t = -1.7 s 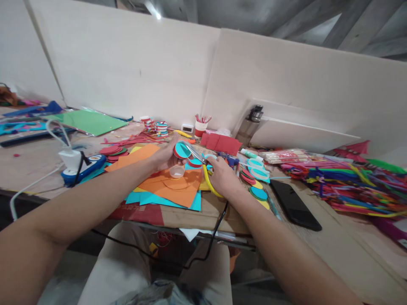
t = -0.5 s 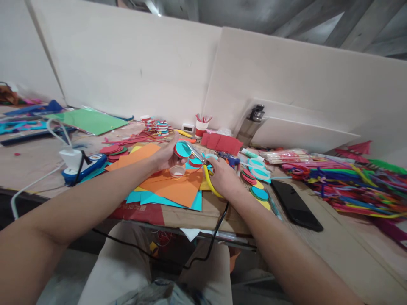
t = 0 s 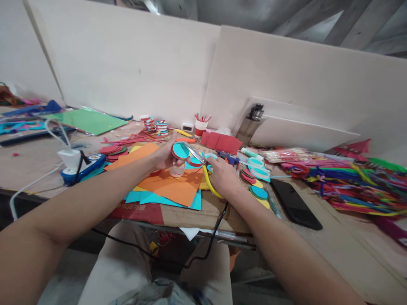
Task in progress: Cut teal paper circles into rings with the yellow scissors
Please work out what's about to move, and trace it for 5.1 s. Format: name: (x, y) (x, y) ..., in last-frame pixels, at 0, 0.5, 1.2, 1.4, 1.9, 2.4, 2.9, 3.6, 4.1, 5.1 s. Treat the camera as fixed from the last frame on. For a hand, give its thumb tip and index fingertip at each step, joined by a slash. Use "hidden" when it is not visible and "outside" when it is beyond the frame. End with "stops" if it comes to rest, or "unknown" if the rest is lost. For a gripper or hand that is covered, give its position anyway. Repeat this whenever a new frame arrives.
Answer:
teal paper disc with red rim: (181, 151) (180, 148) (179, 146) (180, 149) (180, 151) (181, 149) (182, 153) (183, 152) (182, 153) (189, 145)
left hand: (176, 129)/(190, 151) (175, 128)/(188, 149) (173, 126)/(187, 147) (176, 128)/(187, 150) (177, 130)/(188, 155) (176, 129)/(189, 149) (179, 131)/(188, 157) (178, 134)/(189, 151) (178, 132)/(190, 154) (190, 154)/(192, 138)

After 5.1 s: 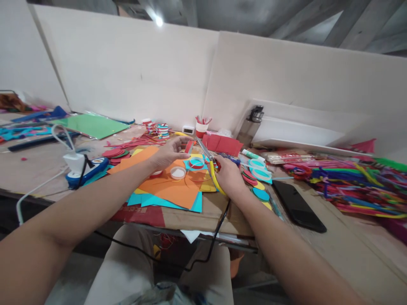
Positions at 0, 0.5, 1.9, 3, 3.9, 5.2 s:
left hand: (191, 157)/(192, 140) (185, 145)/(192, 135) (185, 137)/(193, 142) (186, 139)/(192, 143) (181, 132)/(189, 147) (176, 129)/(186, 145)

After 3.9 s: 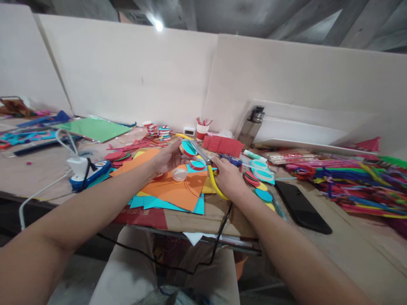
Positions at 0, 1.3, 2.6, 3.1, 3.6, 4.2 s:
teal paper disc with red rim: (189, 148) (186, 146) (187, 150) (185, 149) (183, 148) (173, 140)
left hand: (182, 134)/(190, 149) (177, 131)/(187, 147) (181, 135)/(190, 148) (178, 133)/(193, 146) (178, 134)/(193, 146) (173, 132)/(173, 138)

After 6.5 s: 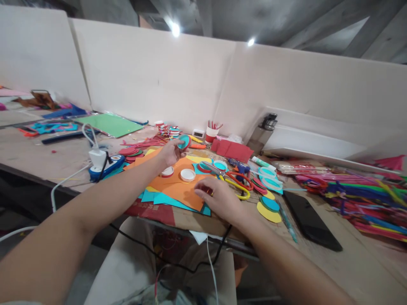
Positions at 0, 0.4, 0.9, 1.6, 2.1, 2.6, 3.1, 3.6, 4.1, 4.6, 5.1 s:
teal paper disc with red rim: (182, 142) (177, 139) (178, 141) (181, 142) (194, 152) (200, 162) (202, 155) (204, 159) (203, 157) (184, 149) (171, 158)
white round disc: (187, 175) (187, 175) (187, 175) (187, 175) (195, 170) (209, 162) (205, 158) (206, 156) (203, 155) (184, 148) (172, 156)
left hand: (185, 143)/(185, 141) (180, 139)/(181, 137) (182, 142)/(181, 138) (184, 144)/(183, 140) (198, 153)/(198, 150) (206, 156)/(211, 157) (204, 149)/(212, 151) (202, 148)/(211, 155) (205, 157)/(206, 155) (189, 146)/(185, 147) (175, 157)/(173, 154)
right hand: (195, 191)/(194, 194) (192, 184)/(186, 183) (185, 196)/(185, 200) (191, 178)/(187, 176) (196, 171)/(198, 173) (215, 152)/(214, 163) (203, 161)/(206, 149) (205, 162)/(207, 151) (205, 159)/(209, 154) (201, 165)/(201, 166) (201, 171)/(200, 172)

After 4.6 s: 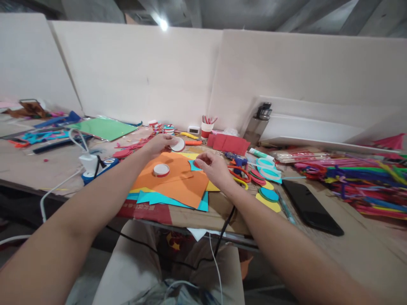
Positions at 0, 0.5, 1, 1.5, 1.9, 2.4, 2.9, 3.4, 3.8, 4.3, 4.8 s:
teal paper disc with red rim: (177, 146) (166, 156) (166, 158) (166, 158) (166, 158) (166, 158) hidden hidden hidden hidden hidden
white round disc: (177, 144) (166, 154) stops
teal paper with two white rings: (269, 170) (269, 170) (269, 170) (269, 170) (269, 170) (269, 170) (269, 170) (269, 170) (269, 170) (285, 148) (224, 144)
left hand: (182, 142)/(179, 143) (170, 155)/(168, 152) (169, 136)/(169, 139) (169, 137)/(168, 139) (172, 138)/(172, 142) (175, 139)/(174, 142) (181, 142)/(180, 145) (184, 145)/(184, 148) (183, 146)/(183, 149) (183, 145)/(182, 148) (202, 148)/(206, 150)
right hand: (196, 160)/(196, 162) (196, 166)/(196, 168) (192, 168)/(190, 165) unknown

